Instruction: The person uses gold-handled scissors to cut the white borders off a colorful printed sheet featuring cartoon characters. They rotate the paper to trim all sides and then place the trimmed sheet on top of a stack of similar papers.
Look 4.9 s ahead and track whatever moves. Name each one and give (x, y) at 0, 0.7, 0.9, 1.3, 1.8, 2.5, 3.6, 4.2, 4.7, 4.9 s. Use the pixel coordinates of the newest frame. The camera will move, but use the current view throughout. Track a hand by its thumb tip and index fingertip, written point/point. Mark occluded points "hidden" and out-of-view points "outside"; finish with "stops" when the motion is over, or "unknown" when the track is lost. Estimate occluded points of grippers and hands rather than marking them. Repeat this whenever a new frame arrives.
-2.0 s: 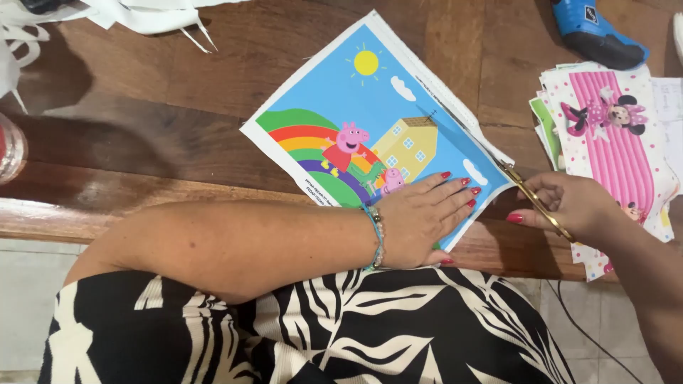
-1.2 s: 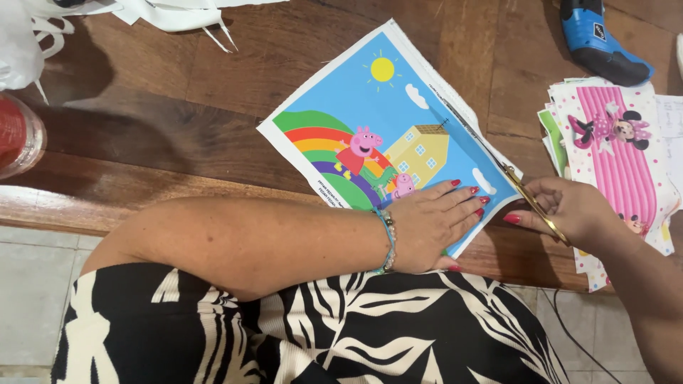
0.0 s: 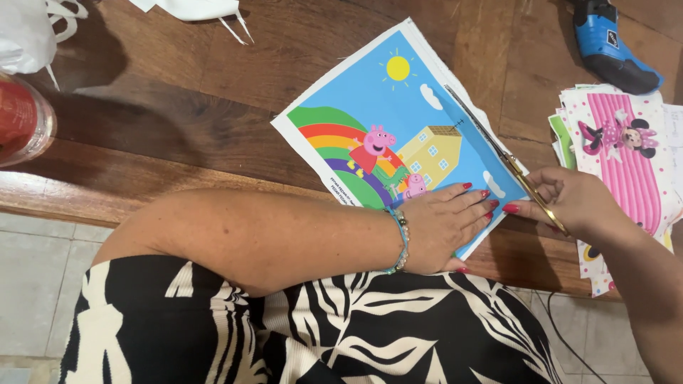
gold-handled scissors: (509, 162) (504, 154) (498, 146) (497, 141) (492, 134) (483, 122) (472, 110) (468, 102) (460, 92) (460, 92)
right hand: (505, 207)/(519, 194) (500, 199)/(518, 181) (493, 191)/(509, 174) (492, 186)/(510, 170) (487, 178)/(498, 167) (479, 164)/(492, 152) (469, 148)/(482, 147) (464, 140)/(477, 139) (456, 134)/(473, 129) (459, 133)/(472, 130)

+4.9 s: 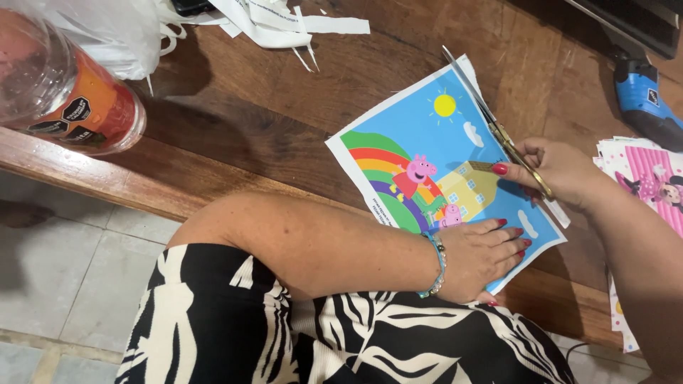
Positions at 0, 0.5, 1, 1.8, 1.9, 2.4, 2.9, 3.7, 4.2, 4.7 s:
gold-handled scissors: (498, 131) (500, 129) (498, 128) (497, 122) (498, 123) (495, 116) (491, 110) (565, 119) (589, 158) (631, 171)
Peppa Pig printed sheet: (446, 173) (445, 172) (444, 172) (444, 171) (444, 171) (444, 171) (443, 170) (448, 175) (460, 200) (465, 193)
wide white border strip: hidden hidden hidden hidden hidden hidden (523, 148) (523, 148) (548, 148) hidden
left hand: (501, 301)/(522, 255) (499, 301)/(524, 254) (499, 301)/(522, 255) (501, 301)/(522, 254) (500, 300)/(523, 254) (501, 301)/(524, 253) (502, 301)/(523, 252) (506, 295)/(528, 249) (536, 185)/(516, 125) (448, 57)/(443, 39)
right hand: (495, 170)/(507, 169) (497, 166)/(505, 162) (496, 164)/(505, 161) (491, 158)/(504, 154) (493, 159)/(504, 154) (490, 154)/(506, 150) (482, 146)/(500, 146) (548, 171)/(554, 155) (556, 184)/(582, 169) (594, 172)/(612, 170)

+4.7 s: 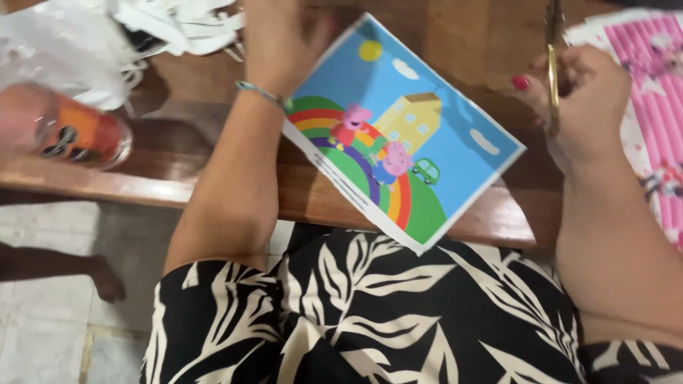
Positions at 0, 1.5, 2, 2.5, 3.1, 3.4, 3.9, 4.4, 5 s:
gold-handled scissors: (552, 59) (544, 45) (535, 193) (561, 149) (563, 142) (564, 145) (563, 143) (565, 144) (560, 137)
Peppa Pig printed sheet: (397, 133) (382, 41) (379, 53) (375, 106) (376, 112) (374, 117) stops
left hand: (324, 14)/(308, 1) (346, 96)/(364, 82) (366, 114)/(385, 95) (389, 208)/(406, 157) (413, 199)/(434, 150) stops
right hand: (511, 72)/(538, 65) (505, 80)/(531, 76) (573, 228)/(537, 231) (575, 179)/(566, 186) (574, 190)/(576, 177) (575, 193)/(578, 179) (574, 191)/(577, 176) (578, 193)/(583, 180) (569, 187)/(576, 173)

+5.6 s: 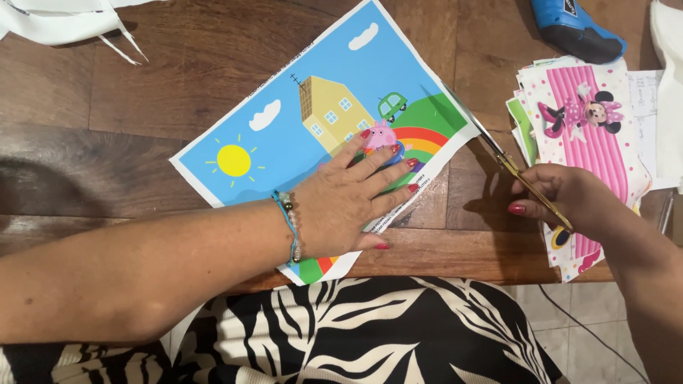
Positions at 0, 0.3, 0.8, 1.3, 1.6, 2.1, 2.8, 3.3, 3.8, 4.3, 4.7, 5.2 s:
gold-handled scissors: (503, 160) (499, 154) (493, 145) (492, 143) (495, 146) (488, 138) (482, 130) (481, 127) (475, 120) stops
right hand: (516, 212)/(517, 194) (509, 204)/(511, 189) (504, 200)/(508, 184) (501, 197)/(506, 180) (504, 200)/(509, 184) (496, 192)/(504, 181) (487, 181)/(496, 171) (484, 179)/(495, 164) (477, 171)/(491, 160) (470, 167)/(486, 158) stops

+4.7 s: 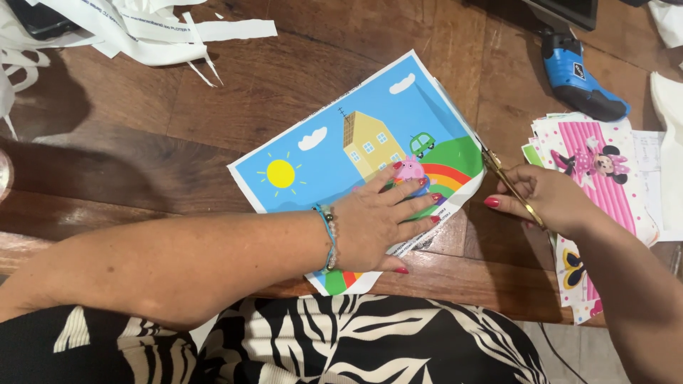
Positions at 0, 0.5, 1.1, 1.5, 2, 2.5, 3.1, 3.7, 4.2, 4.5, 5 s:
gold-handled scissors: (489, 157) (492, 160) (489, 158) (492, 160) (488, 158) (492, 157) (514, 160) (535, 160) (495, 146) (467, 158) (457, 162)
Peppa Pig printed sheet: (367, 169) (367, 169) (367, 171) (369, 170) (369, 172) (368, 173) (377, 172) (425, 198) (410, 211) stops
left hand: (408, 270)/(436, 221) (408, 270)/(436, 221) (408, 273)/(436, 224) (405, 272)/(435, 226) (406, 271)/(435, 226) (404, 276)/(436, 229) (409, 88)/(383, 76) (465, 131)/(466, 135) (436, 138)/(440, 139) (450, 134)/(440, 151) (442, 149)/(441, 154)
right hand: (487, 202)/(502, 196) (490, 204)/(503, 198) (487, 202)/(502, 195) (485, 204)/(502, 198) (481, 196)/(495, 195) (493, 198)/(496, 192) (510, 186)/(495, 186) (514, 205)/(519, 176) (488, 214)/(495, 153) (468, 221)/(479, 155) (455, 220)/(470, 163)

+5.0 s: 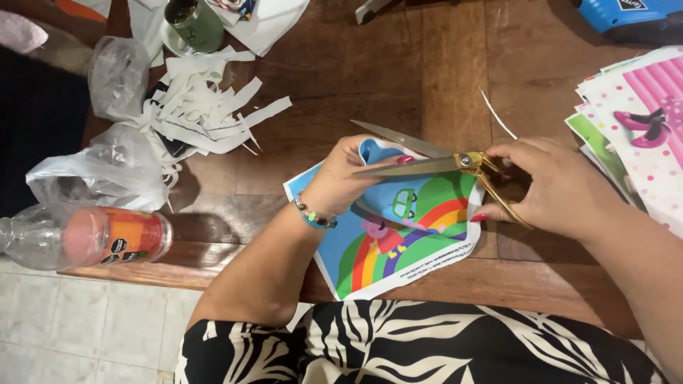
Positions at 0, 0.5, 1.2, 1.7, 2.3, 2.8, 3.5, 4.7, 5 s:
gold-handled scissors: (467, 162) (465, 158) (470, 157) (468, 162) (486, 171) (478, 171) (470, 165) (469, 161) (477, 162)
Peppa Pig printed sheet: (386, 219) (385, 218) (383, 214) (382, 215) (372, 216) stops
left hand: (408, 162)/(406, 166) (394, 160)/(402, 147) (393, 148)/(396, 139) (396, 150)/(399, 141) (389, 144)/(394, 150) (394, 152)/(397, 150) (386, 140)/(386, 155) (387, 146)/(385, 157) (385, 145)/(392, 148)
right hand: (477, 222)/(487, 160) (473, 217)/(488, 157) (478, 213)/(494, 161) (476, 214)/(490, 164) (496, 219)/(495, 183) (489, 220)/(489, 182) (484, 218)/(482, 183) (480, 213)/(481, 176) (490, 216)/(484, 182)

